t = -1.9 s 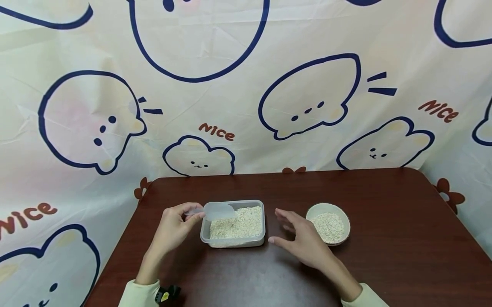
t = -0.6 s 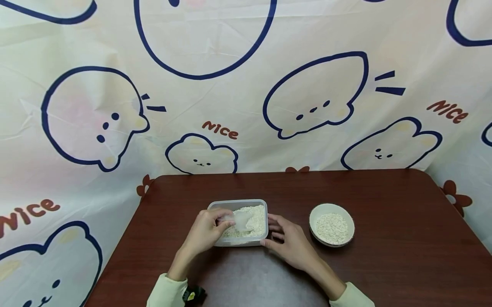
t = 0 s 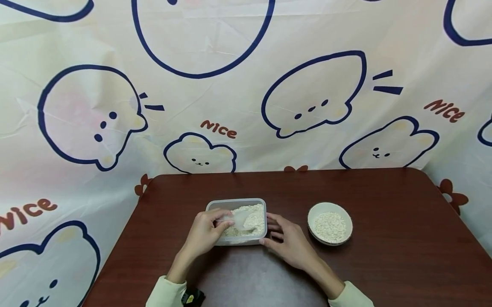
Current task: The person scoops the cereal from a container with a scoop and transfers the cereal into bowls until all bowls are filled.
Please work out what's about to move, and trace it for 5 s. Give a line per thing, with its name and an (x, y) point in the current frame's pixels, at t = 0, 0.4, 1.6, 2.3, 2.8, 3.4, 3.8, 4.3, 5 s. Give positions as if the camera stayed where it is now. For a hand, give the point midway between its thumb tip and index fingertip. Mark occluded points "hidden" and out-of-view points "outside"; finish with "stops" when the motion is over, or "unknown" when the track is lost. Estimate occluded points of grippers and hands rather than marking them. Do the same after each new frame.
translucent plastic scoop: (238, 219) (235, 217) (225, 204) (252, 197) (275, 197) (298, 202) (309, 205) stops
left hand: (228, 221) (223, 219) (208, 208) (235, 199) (259, 198) (284, 201) (297, 202) (302, 203) (298, 202)
right hand: (256, 226) (257, 226) (264, 224) (292, 218) (317, 218) (345, 219) (341, 227) stops

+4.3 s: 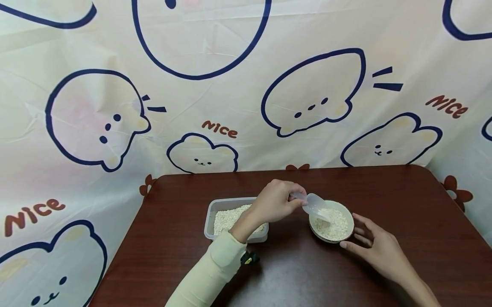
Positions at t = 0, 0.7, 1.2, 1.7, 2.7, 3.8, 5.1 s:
translucent plastic scoop: (313, 205) (310, 202) (294, 195) (270, 192) (224, 204) (218, 209) (243, 214)
left hand: (302, 201) (298, 200) (279, 194) (254, 193) (209, 206) (206, 210) (233, 214)
right hand: (340, 228) (341, 227) (345, 222) (334, 216) (284, 223) (263, 224) (257, 224)

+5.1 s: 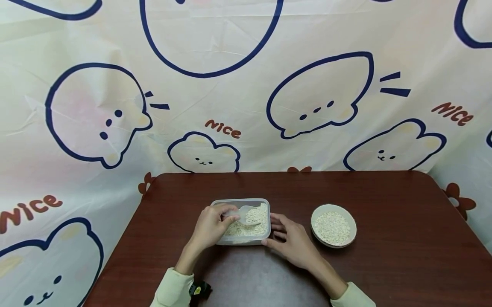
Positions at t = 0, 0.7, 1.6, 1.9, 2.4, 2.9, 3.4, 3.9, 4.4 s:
translucent plastic scoop: (244, 216) (236, 210) (237, 202) (249, 201) (275, 201) (295, 201) (311, 206) (316, 209) (317, 203)
left hand: (234, 216) (223, 211) (220, 204) (234, 203) (260, 203) (281, 200) (297, 203) (305, 203) (304, 200)
right hand: (259, 226) (261, 224) (273, 221) (287, 220) (314, 220) (344, 223) (346, 233) stops

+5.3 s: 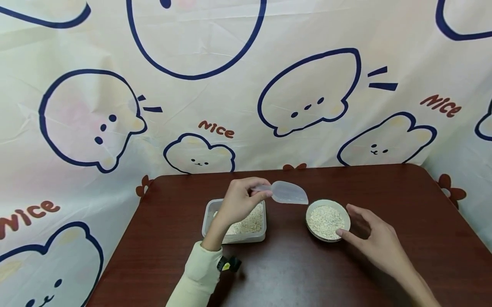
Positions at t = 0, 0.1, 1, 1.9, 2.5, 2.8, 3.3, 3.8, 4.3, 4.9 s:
translucent plastic scoop: (283, 192) (275, 191) (226, 198) (213, 211) (233, 220) (238, 220) (238, 219) (235, 215) (226, 208) (229, 203)
left hand: (267, 191) (259, 191) (211, 200) (198, 213) (223, 220) (230, 221) (229, 219) (223, 216) (211, 209) (214, 205)
right hand: (336, 217) (333, 215) (285, 216) (255, 222) (254, 222) (254, 222) (254, 222) (255, 222) (255, 223) (265, 219)

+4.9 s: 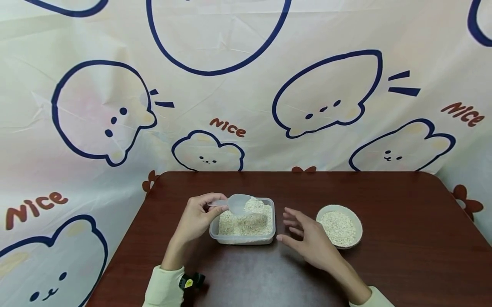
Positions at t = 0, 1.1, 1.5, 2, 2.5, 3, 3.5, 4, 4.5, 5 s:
translucent plastic scoop: (238, 204) (292, 204) (310, 206) (323, 209) (327, 210) (330, 207) (321, 204) (283, 197) (251, 197) (229, 203)
left hand: (223, 205) (277, 203) (295, 204) (311, 204) (317, 204) (321, 201) (310, 200) (268, 195) (235, 197) (213, 203)
right hand: (275, 222) (331, 221) (351, 224) (351, 232) (351, 233) (351, 233) (352, 232) (344, 224) (312, 222) (282, 226)

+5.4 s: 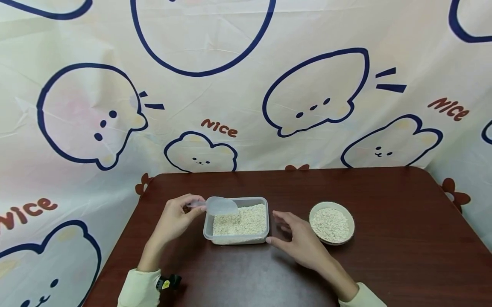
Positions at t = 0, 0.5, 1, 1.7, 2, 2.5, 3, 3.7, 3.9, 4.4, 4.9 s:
translucent plastic scoop: (216, 206) (220, 212) (242, 214) (244, 216) (240, 214) (232, 210) (227, 207) (247, 204) (256, 202) (276, 200) (292, 201)
left hand: (201, 206) (209, 213) (231, 215) (232, 216) (229, 215) (217, 212) (213, 209) (231, 206) (240, 204) (260, 200) (278, 200)
right hand: (264, 225) (258, 225) (257, 224) (258, 224) (258, 224) (259, 225) (260, 224) (271, 224) (280, 224) (303, 222) (332, 222)

